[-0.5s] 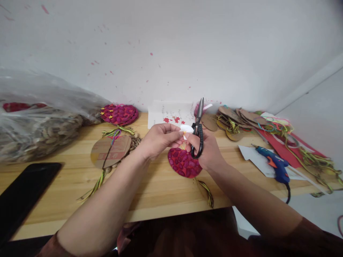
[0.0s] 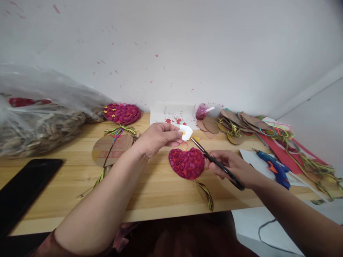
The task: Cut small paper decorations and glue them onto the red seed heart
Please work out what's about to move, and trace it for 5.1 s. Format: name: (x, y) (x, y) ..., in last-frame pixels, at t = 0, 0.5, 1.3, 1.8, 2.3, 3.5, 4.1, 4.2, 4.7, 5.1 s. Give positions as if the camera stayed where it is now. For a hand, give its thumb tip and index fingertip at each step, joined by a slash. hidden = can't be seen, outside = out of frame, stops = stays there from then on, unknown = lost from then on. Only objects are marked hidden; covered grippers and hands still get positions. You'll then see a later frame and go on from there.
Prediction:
black-handled scissors: (211, 158) (212, 158) (207, 153) (206, 153) (207, 153) (207, 154) (204, 152) (203, 151) (199, 147) (198, 147)
small white paper piece with yellow star: (186, 133) (188, 137) (183, 133) (183, 134) (183, 134) (184, 136) (181, 135) (180, 134) (177, 132) (175, 131)
left hand: (184, 134)/(182, 134) (187, 140)/(184, 139) (180, 135)/(178, 135) (180, 136)/(178, 135) (180, 136)/(178, 135) (181, 138)/(179, 137) (179, 137)/(176, 135) (178, 136)/(175, 134) (176, 134)/(172, 133) (176, 134)/(171, 133)
right hand: (207, 168)/(214, 169) (208, 168)/(221, 169) (201, 162)/(215, 164) (201, 163)/(215, 163) (202, 163)/(215, 163) (202, 165)/(220, 164) (199, 162)/(216, 162) (197, 160)/(215, 160) (193, 155)/(206, 158) (191, 154)/(206, 156)

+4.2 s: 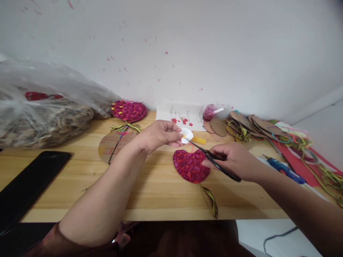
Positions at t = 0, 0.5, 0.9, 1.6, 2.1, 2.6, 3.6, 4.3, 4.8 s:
black-handled scissors: (210, 155) (206, 150) (204, 149) (206, 149) (207, 152) (204, 150) stops
small white paper piece with yellow star: (186, 135) (183, 133) (182, 132) (180, 126) (185, 125) stops
left hand: (185, 138)/(181, 134) (183, 135)/(178, 134) (182, 135)/(177, 133) (179, 129)/(175, 129) (184, 128)/(179, 129) stops
right hand: (203, 164)/(222, 165) (199, 158)/(213, 162) (197, 157)/(212, 160) (200, 159)/(213, 160) (199, 159)/(209, 162) (197, 157)/(207, 162) (195, 156)/(204, 162) stops

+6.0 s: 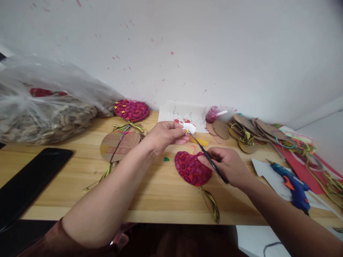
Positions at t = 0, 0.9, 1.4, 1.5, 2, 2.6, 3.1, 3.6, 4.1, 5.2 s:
black-handled scissors: (207, 154) (220, 146) (202, 133) (201, 134) (205, 132) (213, 125) (212, 126) (211, 126) (212, 127) (220, 141)
small white paper piece with yellow star: (189, 128) (190, 128) (195, 145) (196, 146) (196, 141) (197, 132) (196, 131) (196, 131) (197, 131) (194, 133)
left hand: (187, 130)/(185, 132) (187, 130)/(183, 131) (193, 147)/(190, 145) (193, 149)/(191, 147) (194, 142)/(193, 141) (195, 132)/(192, 133) (193, 134)/(191, 132) (195, 132)/(191, 133) (196, 132)/(191, 132) (192, 133)/(189, 132)
right hand: (199, 160)/(214, 167) (209, 152)/(215, 155) (196, 146)/(206, 151) (196, 149)/(204, 150) (196, 145)/(203, 148) (196, 132)/(201, 139) (195, 132)/(200, 140) (195, 132)/(198, 138) (195, 132)/(198, 138) (206, 151)/(210, 152)

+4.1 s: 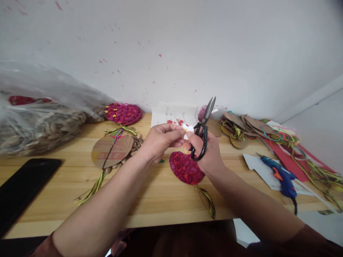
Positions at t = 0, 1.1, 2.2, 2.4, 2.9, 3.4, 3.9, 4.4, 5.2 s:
black-handled scissors: (203, 126) (211, 139) (199, 128) (198, 129) (211, 148) (209, 156) (206, 133) (197, 131) (200, 129)
small white paper piece with yellow star: (188, 131) (186, 133) (188, 137) (187, 137) (184, 131) (185, 134) (187, 138) stops
left hand: (187, 132)/(183, 132) (184, 133)/(180, 133) (185, 136)/(183, 137) (185, 137)/(183, 137) (183, 130)/(179, 132) (182, 133)/(179, 134) (185, 138)/(182, 138) (184, 141)/(184, 141) (186, 139)/(184, 136)
right hand: (186, 132)/(190, 138) (198, 150)/(202, 150) (184, 138)/(191, 138) (183, 138)/(190, 139) (202, 157)/(212, 162) (202, 165)/(218, 166) (193, 145)/(197, 144) (186, 144)/(191, 142) (188, 140)/(192, 142)

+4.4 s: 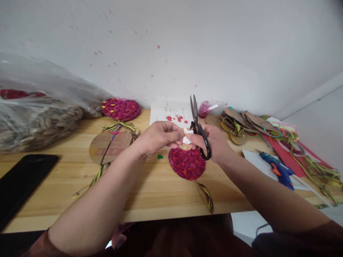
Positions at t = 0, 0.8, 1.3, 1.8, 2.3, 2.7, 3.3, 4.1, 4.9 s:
right hand: (185, 140)/(190, 138) (187, 136)/(191, 138) (187, 135)/(192, 139) (188, 133)/(193, 139) (188, 133)/(193, 139) (189, 132)/(194, 138) (188, 132)/(194, 137) (185, 136)/(191, 138) (183, 136)/(190, 138)

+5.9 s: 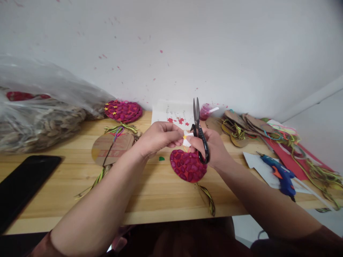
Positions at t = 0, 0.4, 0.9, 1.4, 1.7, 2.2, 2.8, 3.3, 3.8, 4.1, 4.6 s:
black-handled scissors: (198, 129) (197, 129) (199, 129) (201, 128) (200, 128) (199, 129) (198, 128) (207, 146) (205, 151) stops
small white paper piece with yellow star: (188, 139) (187, 139) (188, 139) (189, 138) (189, 138) (188, 139) (187, 138) (184, 128) (181, 123) (183, 127) (184, 130)
left hand: (184, 137)/(183, 138) (185, 136)/(182, 138) (184, 136)/(183, 136) (185, 139)/(184, 134) (185, 138)/(183, 136) (183, 139)/(183, 137) (182, 140)/(184, 139) (184, 127)/(179, 129) (179, 121)/(174, 125) (181, 126)/(178, 128) (182, 128)/(179, 130)
right hand: (185, 140)/(191, 141) (184, 140)/(190, 141) (185, 138)/(190, 139) (188, 137)/(193, 141) (187, 137)/(192, 141) (186, 138)/(191, 140) (184, 139)/(189, 139) (194, 152)/(202, 156) (195, 160)/(205, 162) (200, 161)/(213, 163) (198, 160)/(212, 162)

